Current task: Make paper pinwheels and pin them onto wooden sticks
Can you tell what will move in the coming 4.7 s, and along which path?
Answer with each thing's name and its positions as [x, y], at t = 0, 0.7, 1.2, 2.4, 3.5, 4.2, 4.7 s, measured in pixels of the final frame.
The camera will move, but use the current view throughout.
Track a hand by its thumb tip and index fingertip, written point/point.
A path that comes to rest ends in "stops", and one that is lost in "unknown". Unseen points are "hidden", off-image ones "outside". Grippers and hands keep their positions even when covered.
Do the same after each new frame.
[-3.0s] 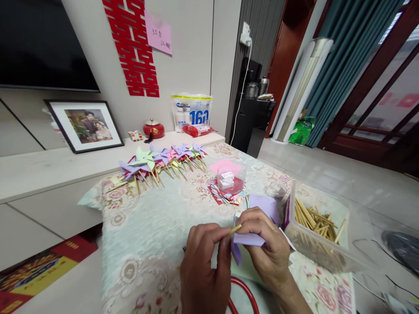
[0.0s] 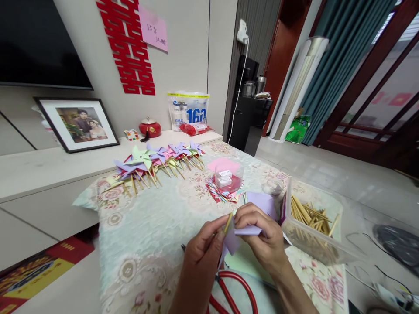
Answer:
purple paper pinwheel: [237, 235] [241, 235] [242, 235] [242, 235] [248, 243] [248, 235] [202, 202]
wooden stick: [227, 229] [231, 227] [232, 227] [239, 223] [240, 234] [222, 241] [209, 245]
left hand: [227, 231]/[229, 219] [233, 235]/[233, 222] [230, 232]/[232, 221] [224, 239]/[238, 221] [221, 251]/[238, 233] [224, 247]/[240, 225] [211, 220]/[206, 215]
right hand: [239, 227]/[236, 233] [246, 227]/[239, 232] [245, 226]/[241, 231] [247, 228]/[242, 233] [254, 235]/[244, 231] [252, 228]/[244, 225] [237, 219]/[231, 220]

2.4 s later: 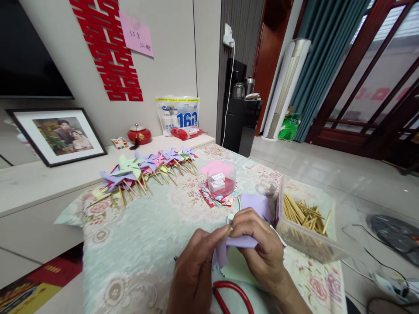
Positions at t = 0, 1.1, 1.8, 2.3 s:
purple paper pinwheel: [233, 243] [238, 253] [238, 244] [191, 211]
wooden stick: [229, 231] [231, 243] [212, 251] [200, 257]
left hand: [215, 249]/[228, 229] [211, 263]/[229, 241] [215, 258]/[230, 233] [200, 230]/[196, 225]
right hand: [237, 235]/[232, 242] [245, 243]/[233, 240] [243, 235]/[233, 234] [229, 226]/[223, 227]

